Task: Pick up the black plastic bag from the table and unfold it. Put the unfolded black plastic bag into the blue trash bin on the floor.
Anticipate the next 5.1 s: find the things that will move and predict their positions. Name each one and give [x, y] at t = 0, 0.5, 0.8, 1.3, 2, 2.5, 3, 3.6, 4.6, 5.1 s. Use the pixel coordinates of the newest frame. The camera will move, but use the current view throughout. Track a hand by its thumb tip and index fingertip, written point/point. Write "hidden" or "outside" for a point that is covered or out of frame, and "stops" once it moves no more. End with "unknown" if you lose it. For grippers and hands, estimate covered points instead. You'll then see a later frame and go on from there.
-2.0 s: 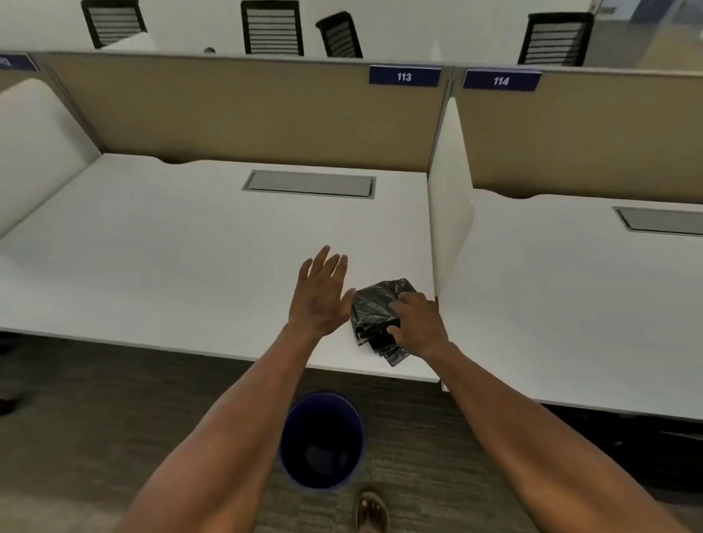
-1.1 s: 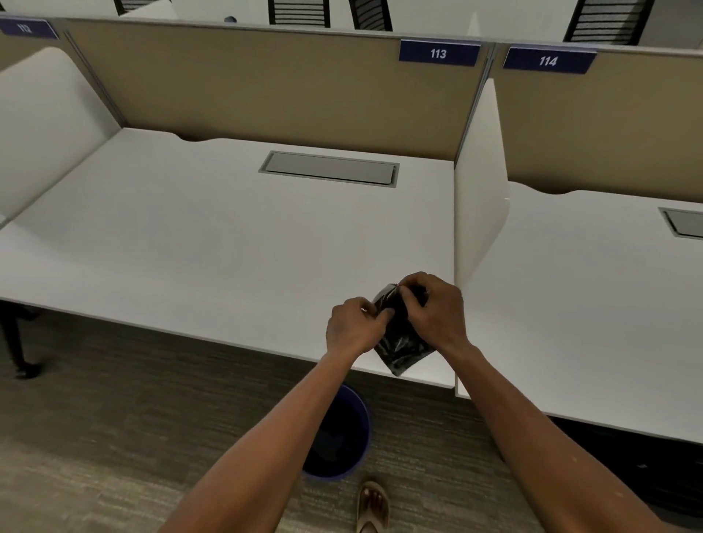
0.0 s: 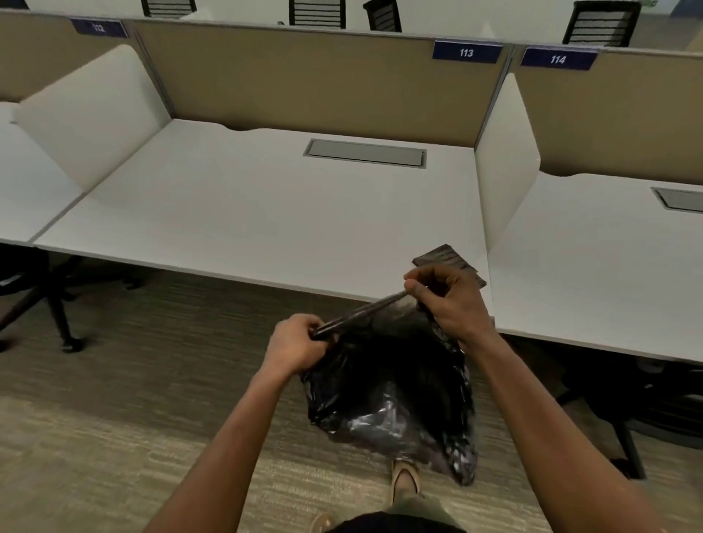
black plastic bag: [393, 385] [351, 476] [336, 462] [352, 350] [342, 499] [337, 468] [349, 424] [359, 380] [384, 356] [380, 382]
left hand: [335, 340]/[330, 341] [299, 384]/[303, 384] [286, 385]/[284, 378] [267, 334]/[264, 313] [302, 453]/[299, 432] [286, 418]/[282, 418] [312, 386]/[316, 375] [315, 349]/[318, 333] [349, 345]/[346, 327] [353, 374]/[348, 363]
right hand: [404, 284]/[405, 278] [394, 392]/[392, 372] [405, 423]/[401, 422] [451, 288]/[444, 275] [431, 422]/[422, 426] [426, 426]/[429, 425] [413, 407]/[421, 405] [420, 390]/[419, 387] [427, 379]/[425, 356] [417, 401]/[408, 378]

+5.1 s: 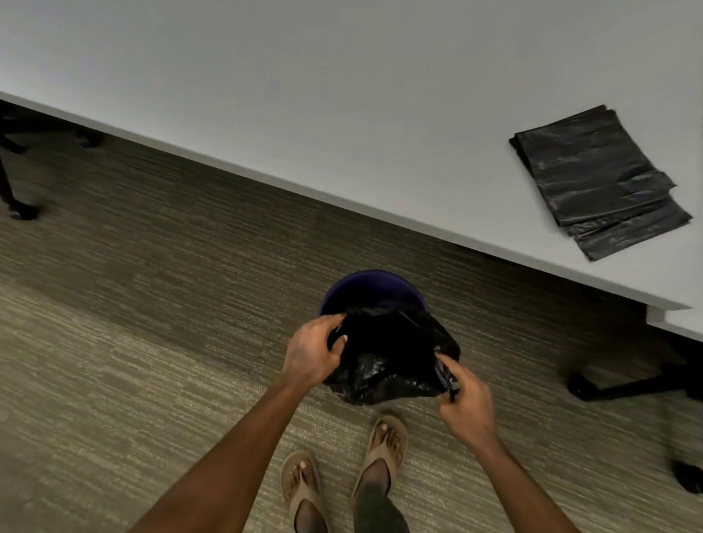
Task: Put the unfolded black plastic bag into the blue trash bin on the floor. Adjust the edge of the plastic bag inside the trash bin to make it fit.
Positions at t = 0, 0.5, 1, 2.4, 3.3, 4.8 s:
black plastic bag: [389, 355] [373, 335] [373, 324] stops
left hand: [346, 334]/[341, 312] [338, 280]/[339, 283] [332, 277]/[337, 268] [309, 312]/[307, 308] [316, 370]/[325, 364] [333, 324]/[319, 315]
right hand: [446, 397]/[438, 356] [428, 296]/[427, 293] [423, 288]/[418, 271] [430, 318]/[443, 314] [417, 394]/[414, 380] [421, 324]/[423, 330]

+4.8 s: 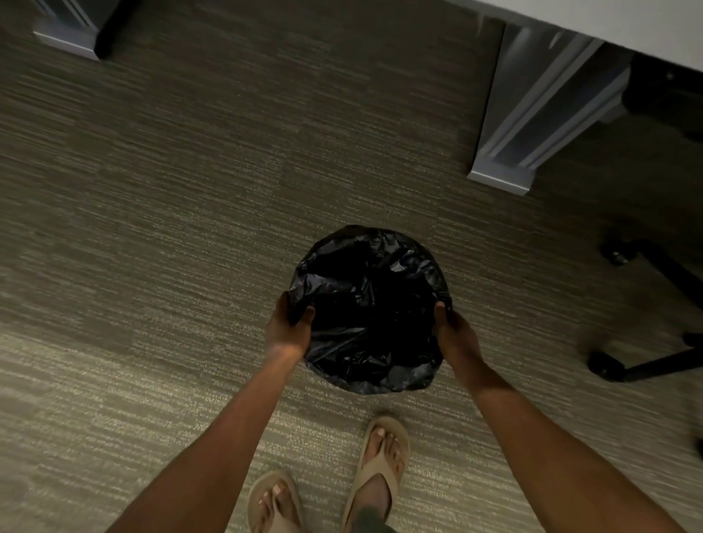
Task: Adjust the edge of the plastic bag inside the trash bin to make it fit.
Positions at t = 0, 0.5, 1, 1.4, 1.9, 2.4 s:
left hand: [312, 306]/[291, 294] [363, 343]/[377, 314] [343, 351]/[341, 304] [347, 319]/[349, 292] [321, 321]/[288, 283] [302, 329]/[300, 320]
right hand: [438, 301]/[436, 309] [405, 327]/[402, 288] [400, 344]/[399, 313] [393, 320]/[389, 282] [400, 295]/[399, 253] [444, 316]/[445, 308]

